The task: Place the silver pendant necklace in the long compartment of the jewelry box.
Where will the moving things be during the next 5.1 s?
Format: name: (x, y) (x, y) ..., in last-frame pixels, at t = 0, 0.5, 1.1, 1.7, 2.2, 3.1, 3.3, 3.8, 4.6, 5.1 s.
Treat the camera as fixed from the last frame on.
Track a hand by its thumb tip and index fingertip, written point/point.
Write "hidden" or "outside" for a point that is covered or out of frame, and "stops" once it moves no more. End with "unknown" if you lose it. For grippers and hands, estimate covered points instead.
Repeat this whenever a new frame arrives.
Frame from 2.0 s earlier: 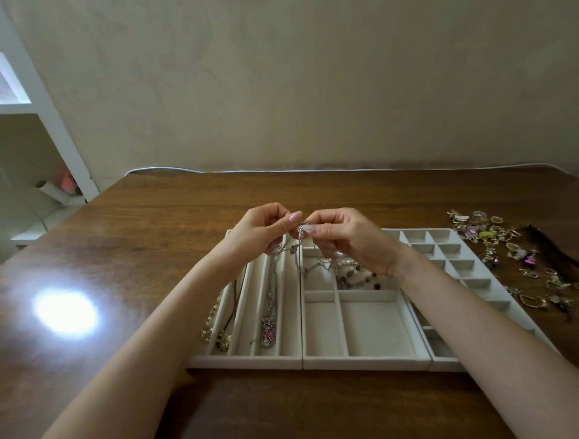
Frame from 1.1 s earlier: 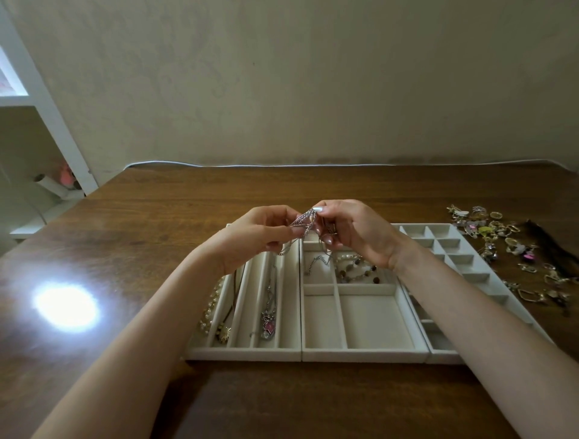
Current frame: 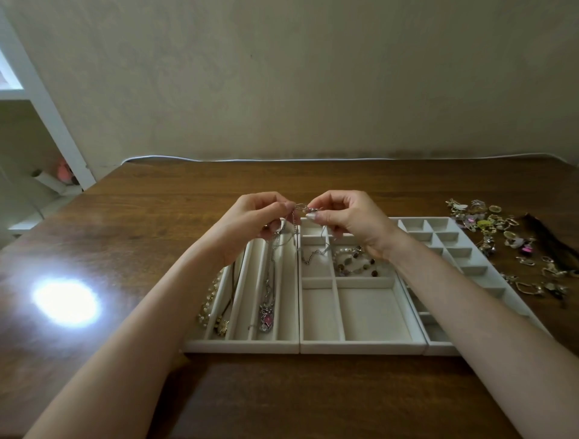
silver pendant necklace: (303, 226) (307, 204) (299, 175) (285, 216) (295, 218) (303, 205) (303, 212) (303, 215) (303, 212) (301, 207)
left hand: (295, 206)/(298, 218) (291, 216)/(287, 219) (246, 172)/(283, 208) (253, 172)/(289, 203) (293, 213)/(296, 215) (263, 184)/(264, 197) (280, 188)/(277, 200) (289, 203)/(291, 206) (269, 206)/(278, 207) (274, 193)/(282, 196)
right hand: (309, 220)/(308, 214) (342, 169)/(317, 200) (349, 172)/(311, 201) (301, 232)/(296, 229) (311, 202)/(302, 210) (308, 214)/(303, 175) (307, 212)/(302, 177) (305, 211)/(300, 175) (313, 199)/(294, 187) (314, 198)/(297, 186)

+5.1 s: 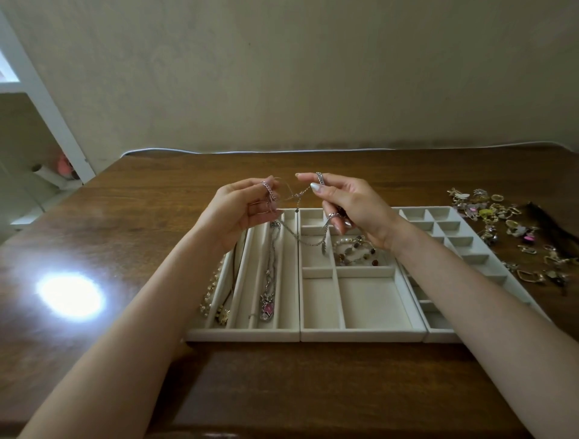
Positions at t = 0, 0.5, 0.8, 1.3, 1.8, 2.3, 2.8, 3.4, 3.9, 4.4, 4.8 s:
silver pendant necklace: (300, 197) (302, 196) (300, 196) (297, 191) (298, 215) (297, 211) (301, 205) (312, 180) (307, 134) (276, 155) (264, 196)
left hand: (273, 183)/(281, 186) (272, 175)/(275, 174) (264, 180)/(271, 185) (261, 174)/(268, 177) (275, 194)/(278, 186) (276, 210)/(270, 216) (286, 164)/(287, 180) (304, 114)/(305, 118) (304, 187)/(301, 187) (254, 236)/(253, 239) (244, 264)/(244, 267)
right hand: (314, 188)/(296, 176) (317, 184)/(300, 172) (313, 190)/(300, 172) (310, 197)/(298, 176) (312, 184)/(297, 190) (320, 183)/(310, 198) (319, 173)/(307, 185) (313, 139)/(308, 137) outside/(308, 20) (289, 27)/(303, 40) (279, 122)/(283, 121)

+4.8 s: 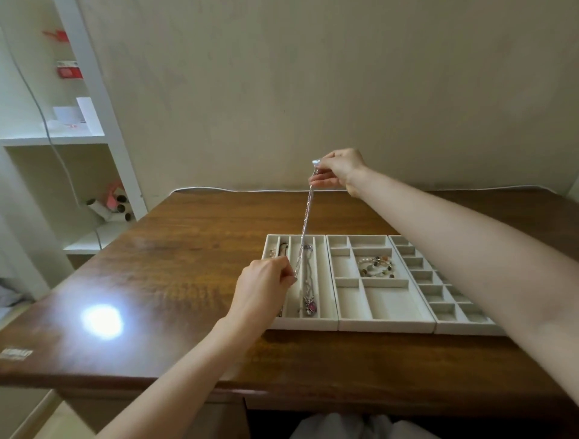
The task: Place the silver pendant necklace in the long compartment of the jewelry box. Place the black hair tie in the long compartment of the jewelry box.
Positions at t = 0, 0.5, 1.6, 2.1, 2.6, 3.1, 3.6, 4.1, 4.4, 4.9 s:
silver pendant necklace: (306, 222) (296, 242) (292, 255) (299, 250) (295, 253) (295, 262) (301, 266) stops
left hand: (291, 272)/(291, 275) (303, 286)/(297, 283) (306, 281)/(292, 288) (309, 284)/(291, 296) (310, 284)/(292, 296) (304, 270)/(292, 274) (280, 253)/(293, 244) (291, 241)/(299, 231) (366, 233)/(375, 226) (471, 242)/(468, 233)
right hand: (315, 169)/(318, 169) (301, 188)/(302, 185) (297, 227)/(297, 223) (309, 208)/(309, 208) (293, 216)/(293, 214) (292, 227)/(295, 227) (300, 226)/(301, 235) (326, 232)/(324, 238) (400, 230)/(395, 236) (545, 252)/(536, 251)

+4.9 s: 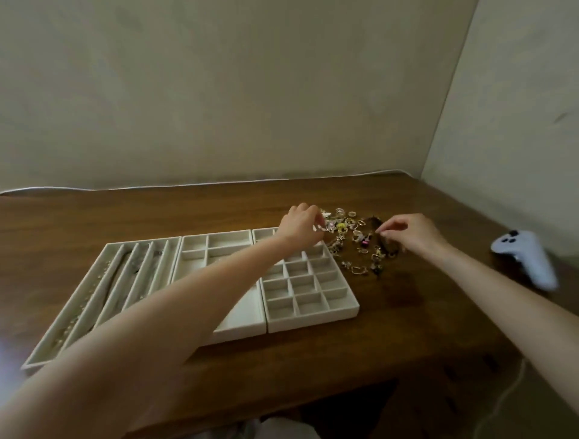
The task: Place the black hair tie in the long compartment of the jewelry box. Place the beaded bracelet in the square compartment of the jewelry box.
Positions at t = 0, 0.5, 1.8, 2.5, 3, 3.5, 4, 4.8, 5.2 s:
black hair tie: (384, 237) (388, 237) (283, 201) (186, 241) (156, 262) (147, 272) (161, 274) stops
left hand: (324, 229)/(324, 221) (357, 233)/(360, 230) (265, 186)/(257, 182) (171, 274)/(169, 257) (168, 314)/(146, 317) (166, 319)/(156, 337) (168, 312)/(154, 328) (188, 234)/(189, 232) (247, 227)/(246, 225)
right hand: (382, 233)/(376, 232) (389, 255)/(387, 247) (273, 195)/(277, 188) (211, 216)/(206, 213) (174, 240)/(164, 235) (158, 244)/(149, 239) (189, 237)/(166, 242) (216, 221)/(197, 225) (293, 218)/(279, 218)

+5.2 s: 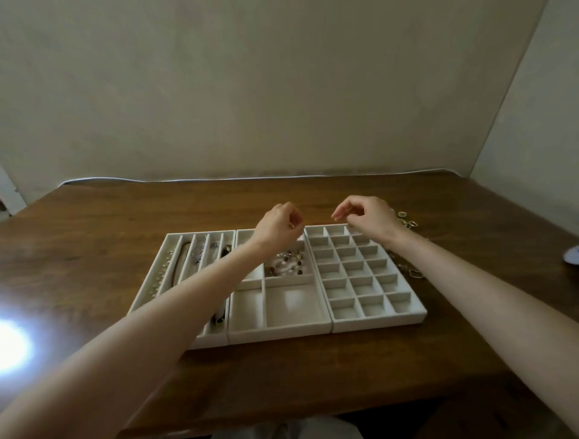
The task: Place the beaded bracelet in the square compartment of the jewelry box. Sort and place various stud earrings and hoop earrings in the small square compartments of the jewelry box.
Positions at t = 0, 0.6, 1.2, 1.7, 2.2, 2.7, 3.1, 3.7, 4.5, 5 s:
pale beaded bracelet: hidden (384, 221) (380, 222) (395, 197) (362, 203) (352, 196) (334, 203) (298, 283) (292, 306) (292, 306)
left hand: (301, 223)/(299, 221) (369, 228)/(369, 220) (361, 215)/(366, 214) (392, 199)/(387, 189) (366, 178)/(363, 190) (342, 184)/(355, 190) (338, 188)/(338, 193) (295, 271)/(288, 271) (355, 234)/(354, 234) (367, 226)/(370, 224)
right hand: (348, 216)/(333, 216) (405, 226)/(398, 226) (371, 228)/(379, 234) (392, 185)/(394, 184) (380, 186)/(380, 188) (351, 173)/(357, 182) (343, 190)/(323, 193) (306, 275)/(306, 271) (375, 238)/(370, 239) (408, 222)/(404, 222)

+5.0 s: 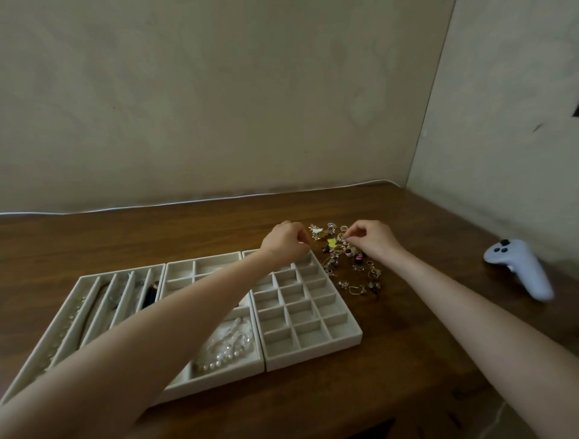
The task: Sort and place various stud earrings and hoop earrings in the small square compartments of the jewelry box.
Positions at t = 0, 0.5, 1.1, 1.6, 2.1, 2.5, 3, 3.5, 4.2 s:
white and gold earring: (317, 232) (317, 232) (318, 235) (299, 220) (228, 231) (203, 255) (207, 264) (210, 266) hidden
small gold earring: (312, 227) (312, 227) (312, 227) (312, 227) (312, 227) (305, 234) (302, 220) (281, 224) (235, 258)
left hand: (307, 246)/(309, 243) (295, 236)/(300, 236) (299, 231)/(301, 227) (302, 226)/(299, 208) (229, 234)/(226, 222) (208, 259)/(213, 250) (213, 261)/(210, 259) (222, 237)/(219, 238) (233, 248)/(226, 252)
right hand: (346, 238)/(343, 238) (316, 236)/(314, 226) (320, 229)/(316, 224) (299, 219)/(299, 216) (312, 237)/(307, 220) (305, 235)/(303, 232) (301, 224)/(302, 218) (285, 235)/(279, 221) (310, 233)/(306, 228)

